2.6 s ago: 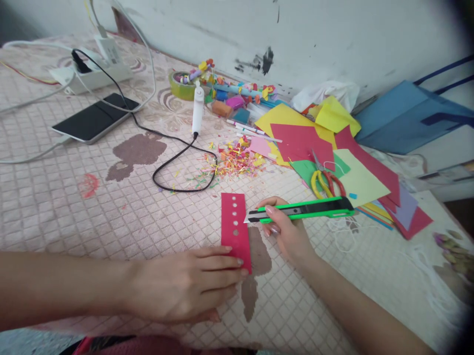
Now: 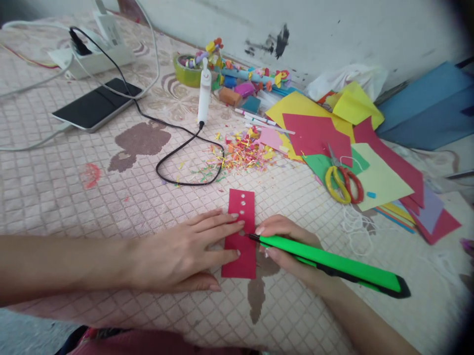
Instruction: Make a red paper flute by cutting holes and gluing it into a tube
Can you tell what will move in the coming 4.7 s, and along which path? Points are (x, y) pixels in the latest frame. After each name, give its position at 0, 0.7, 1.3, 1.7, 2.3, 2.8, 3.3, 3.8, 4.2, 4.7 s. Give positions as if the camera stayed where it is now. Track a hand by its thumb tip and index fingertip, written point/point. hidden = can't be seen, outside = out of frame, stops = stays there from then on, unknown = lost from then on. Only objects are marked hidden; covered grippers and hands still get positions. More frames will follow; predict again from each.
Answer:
green utility knife: (330, 262) (327, 267) (319, 252) (317, 252) (312, 239) stops
left hand: (223, 286)/(240, 258) (210, 292)/(239, 266) (210, 295)/(238, 269) (210, 295)/(239, 269) (210, 294)/(239, 270) (210, 295)/(239, 269) (210, 296)/(238, 269) (210, 295)/(239, 270) stops
right hand: (266, 248)/(259, 238) (261, 253)/(252, 245) (261, 248)/(249, 245) (261, 247)/(248, 245) (261, 250)/(249, 239) (258, 250)/(253, 239) (257, 252)/(248, 241) stops

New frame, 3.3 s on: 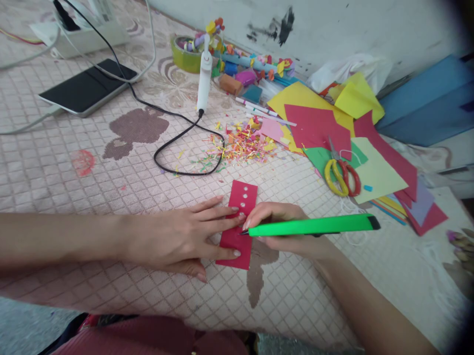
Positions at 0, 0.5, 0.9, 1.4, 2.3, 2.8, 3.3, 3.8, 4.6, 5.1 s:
green utility knife: (313, 226) (310, 223) (310, 223) (311, 225) (314, 233) (317, 237) (320, 247) stops
left hand: (210, 282)/(238, 258) (210, 282)/(239, 258) (210, 281)/(238, 257) (209, 279)/(238, 256) (210, 273)/(240, 258) (207, 274)/(236, 259) (207, 276)/(236, 255) (211, 273)/(238, 254) (211, 275)/(239, 253) (211, 277)/(238, 255)

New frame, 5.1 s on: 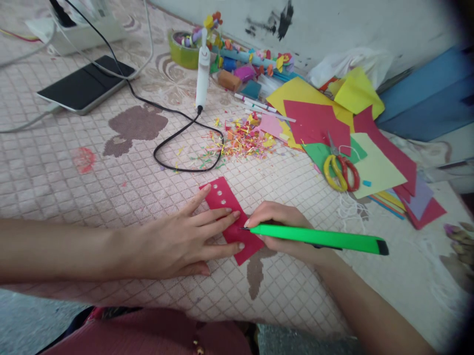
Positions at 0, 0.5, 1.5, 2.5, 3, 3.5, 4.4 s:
red paper strip with holes: (230, 219) (231, 220) (228, 220) (228, 222) (226, 228) (225, 228) (226, 232)
left hand: (212, 271)/(238, 250) (210, 270)/(235, 249) (210, 275)/(238, 245) (211, 274)/(242, 243) (214, 279)/(243, 247) (209, 276)/(239, 245) (212, 251)/(238, 246)

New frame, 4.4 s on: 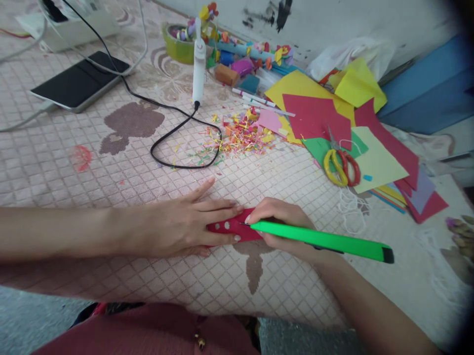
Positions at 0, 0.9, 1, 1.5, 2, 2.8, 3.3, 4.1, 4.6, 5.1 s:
red paper strip with holes: (225, 228) (221, 237) (222, 238) (221, 240) (221, 244) (223, 248) (229, 250) (239, 248) (247, 247) (247, 247)
left hand: (211, 247)/(237, 242) (212, 247)/(240, 239) (212, 248)/(240, 239) (213, 254)/(243, 243) (212, 262)/(241, 246) (218, 253)/(242, 245) (218, 259)/(244, 240) (211, 263)/(241, 241) (214, 256)/(242, 241) (214, 258)/(240, 242)

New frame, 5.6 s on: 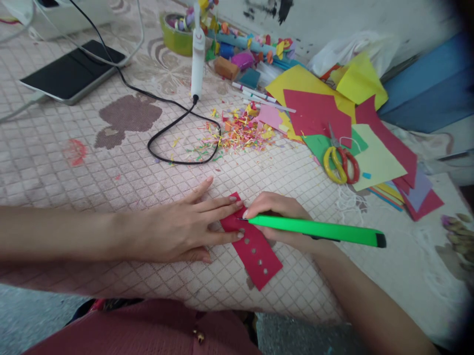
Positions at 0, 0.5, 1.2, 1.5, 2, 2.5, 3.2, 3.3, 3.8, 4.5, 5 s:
red paper strip with holes: (250, 242) (252, 236) (251, 232) (251, 231) (251, 229) (250, 227) (247, 223) (247, 222) (247, 221) (245, 218) (246, 217)
green utility knife: (315, 230) (316, 230) (317, 231) (319, 235) (319, 239) stops
right hand: (256, 231)/(246, 222) (256, 229)/(246, 221) (256, 224)/(246, 220) (255, 225)/(245, 220) (254, 227)/(245, 222) (255, 223)/(245, 221) stops

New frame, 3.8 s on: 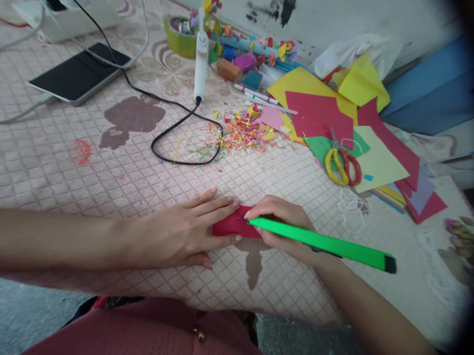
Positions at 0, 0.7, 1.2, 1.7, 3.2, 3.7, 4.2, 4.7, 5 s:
red paper strip with holes: (248, 222) (246, 219) (247, 217) (247, 217) (246, 216) (244, 215) stops
left hand: (213, 259)/(235, 241) (216, 259)/(241, 237) (212, 249)/(236, 238) (214, 249)/(238, 238) (213, 266)/(240, 241) (211, 254)/(241, 236) (212, 259)/(240, 236) stops

